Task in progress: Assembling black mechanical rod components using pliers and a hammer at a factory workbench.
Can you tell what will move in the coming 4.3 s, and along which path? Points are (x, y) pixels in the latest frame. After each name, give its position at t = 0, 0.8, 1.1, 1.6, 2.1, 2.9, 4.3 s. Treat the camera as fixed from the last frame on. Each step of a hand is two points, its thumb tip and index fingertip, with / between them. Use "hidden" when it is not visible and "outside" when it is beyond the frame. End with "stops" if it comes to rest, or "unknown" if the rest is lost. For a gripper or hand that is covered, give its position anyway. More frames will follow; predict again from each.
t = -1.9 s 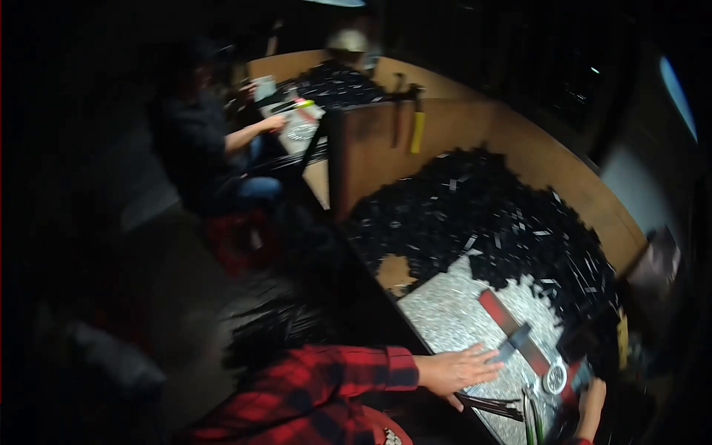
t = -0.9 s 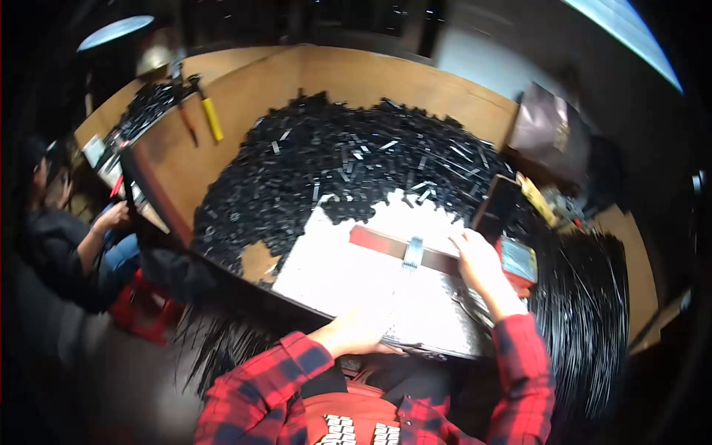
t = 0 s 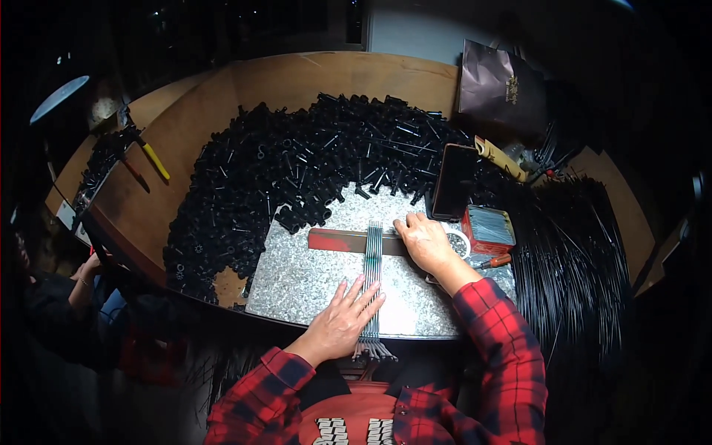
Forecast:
right hand: (409, 234)/(403, 225) (408, 234)/(402, 224) (407, 233)/(406, 229) (407, 233)/(398, 223) (404, 232)/(398, 222) (401, 230)/(391, 219) (396, 227)/(389, 220)

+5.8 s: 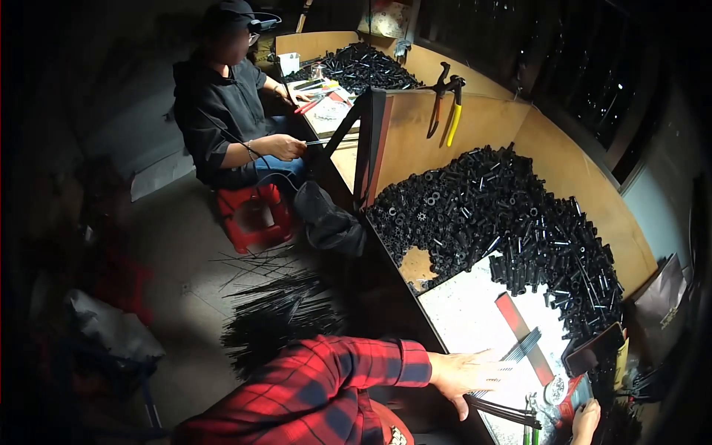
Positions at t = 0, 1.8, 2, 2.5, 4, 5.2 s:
bundle of black metal rods: (498, 376) (523, 374) (527, 393) (528, 397) (527, 398) (518, 405)
left hand: (460, 417)/(508, 382) (537, 415)/(548, 408) (533, 411)/(542, 404) (531, 412)/(539, 406) (512, 428)/(536, 401) (493, 418)/(519, 401)
right hand: (582, 409)/(585, 405) (548, 436)/(554, 419) (548, 430)/(557, 412) (547, 431)/(556, 413) (542, 425)/(557, 408) (529, 417)/(542, 405)

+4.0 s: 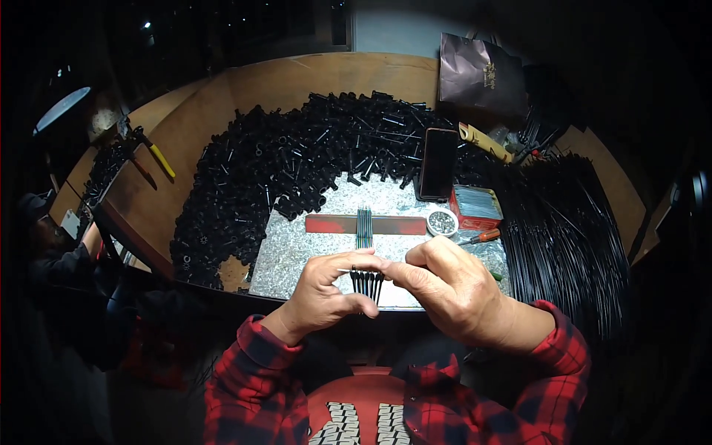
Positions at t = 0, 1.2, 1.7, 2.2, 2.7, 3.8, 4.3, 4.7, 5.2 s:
bundle of black metal rods: (365, 278) (370, 289) (374, 297) (323, 254) (347, 294) (379, 289) (416, 323) (375, 319) (368, 321)
left hand: (381, 312)/(383, 269) (378, 313)/(379, 280) (394, 322)/(397, 281) (336, 238)/(343, 243) (312, 278)/(325, 276) (385, 279)/(383, 237) (395, 341)/(384, 246) (253, 203)/(252, 188) (245, 199)/(252, 183)
right hand: (411, 281)/(387, 262) (380, 291)/(373, 273) (455, 246)/(448, 221) (437, 161)/(435, 125) (395, 284)/(363, 287) (358, 331)/(352, 318) (370, 314)/(367, 308) (367, 299)/(368, 308) (360, 301)/(360, 308)

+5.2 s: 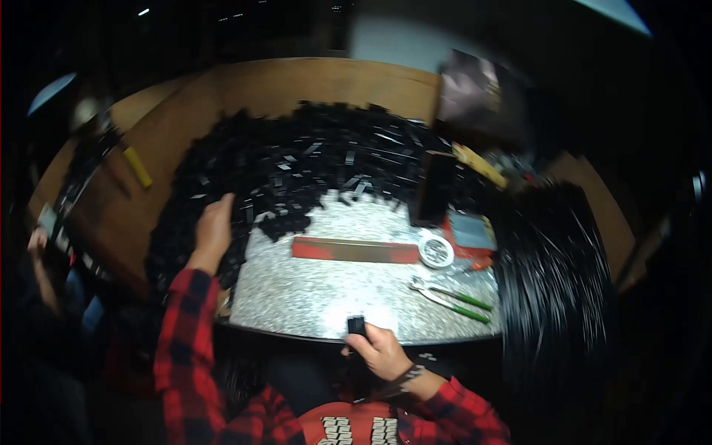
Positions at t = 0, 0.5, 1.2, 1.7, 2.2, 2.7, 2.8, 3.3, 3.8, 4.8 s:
bundle of black metal rods: (357, 356) (349, 353) (356, 361) (357, 362) (355, 361) (353, 361) (353, 362) (352, 365) (352, 365) (349, 375)
short black plastic hub: hidden (222, 220) (281, 286) (326, 285) (325, 304) (331, 311) (330, 311) (333, 312) (332, 314) (327, 320)
left hand: (221, 216)/(229, 198) (220, 223)/(224, 209) (294, 290)/(288, 272) (326, 284)/(327, 270) (320, 301)/(325, 285) (324, 307)/(333, 291) (325, 307)/(333, 291) (325, 317)/(333, 300) (333, 331)/(336, 313) (319, 330)/(337, 323)

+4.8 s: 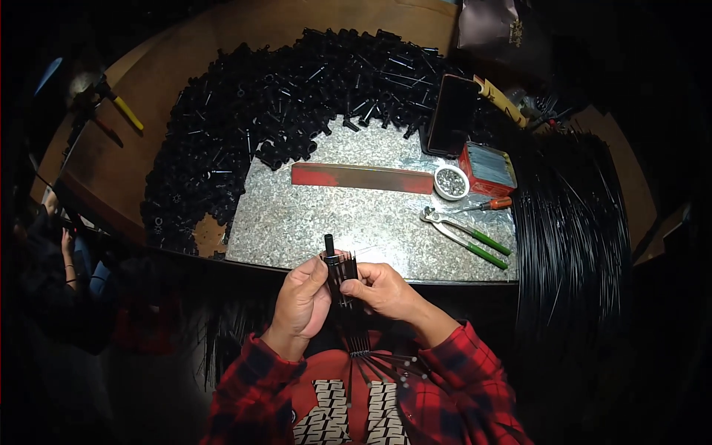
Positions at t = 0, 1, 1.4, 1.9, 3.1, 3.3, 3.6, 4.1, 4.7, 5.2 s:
bundle of black metal rods: (352, 315) (351, 300) (346, 295) (344, 297) (352, 307) (352, 307) (350, 305) (347, 307) stops
short black plastic hub: (330, 251) (341, 245) (344, 241) (344, 240) (354, 248) (354, 247) (353, 243) (344, 255) stops
long black plastic sleeve: hidden hidden hidden (379, 140) (345, 221) (345, 219) (349, 218) (346, 224) stops
left hand: (320, 262)/(340, 254) (327, 253)/(349, 248) (330, 247)/(358, 238) (331, 248)/(359, 241) (346, 258)/(373, 254) (344, 255)/(376, 256) (342, 253)/(369, 246) (334, 255)/(359, 242) (342, 260)/(358, 236) (337, 259)/(362, 246)
right hand: (339, 283)/(350, 295) (348, 275)/(361, 275) (409, 137)/(412, 136) (383, 136)/(383, 133) (353, 238)/(335, 201) (349, 239)/(336, 202) (349, 236)/(344, 190) (351, 266)/(352, 244) (351, 276)/(346, 247) (348, 270)/(350, 255)

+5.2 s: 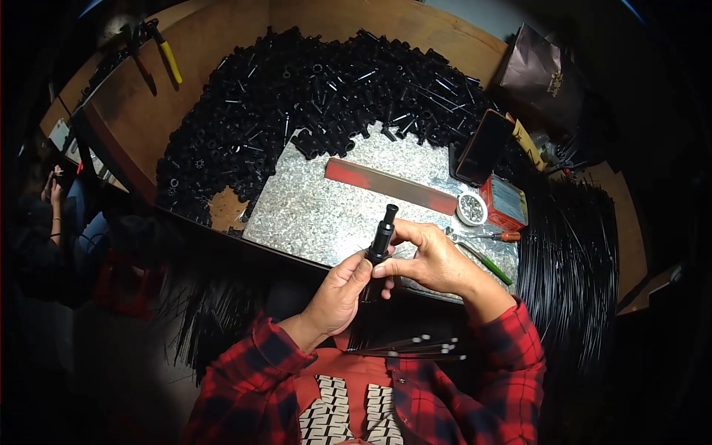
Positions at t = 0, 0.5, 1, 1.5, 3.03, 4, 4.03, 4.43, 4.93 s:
bundle of black metal rods: (365, 311) (357, 303) (351, 305) (350, 306) (338, 292) (285, 286) stops
long black plastic sleeve: (384, 233) (355, 225) (341, 225) (339, 225) (330, 217) (268, 223) (269, 223) (272, 231) (264, 231)
left hand: (367, 260)/(391, 251) (343, 252)/(363, 238) (333, 253)/(351, 241) (340, 254)/(360, 240) (312, 242)/(336, 227) (283, 245)/(272, 234) (282, 245)/(271, 234) (280, 258)/(280, 235) (289, 243)/(270, 221)
right hand: (378, 272)/(381, 258) (360, 266)/(366, 266) (352, 264)/(345, 278) (353, 263)/(350, 282) (339, 269)/(338, 273) (290, 265)/(310, 266) (290, 265)/(309, 265) (294, 269)/(308, 272) (287, 255)/(299, 260)

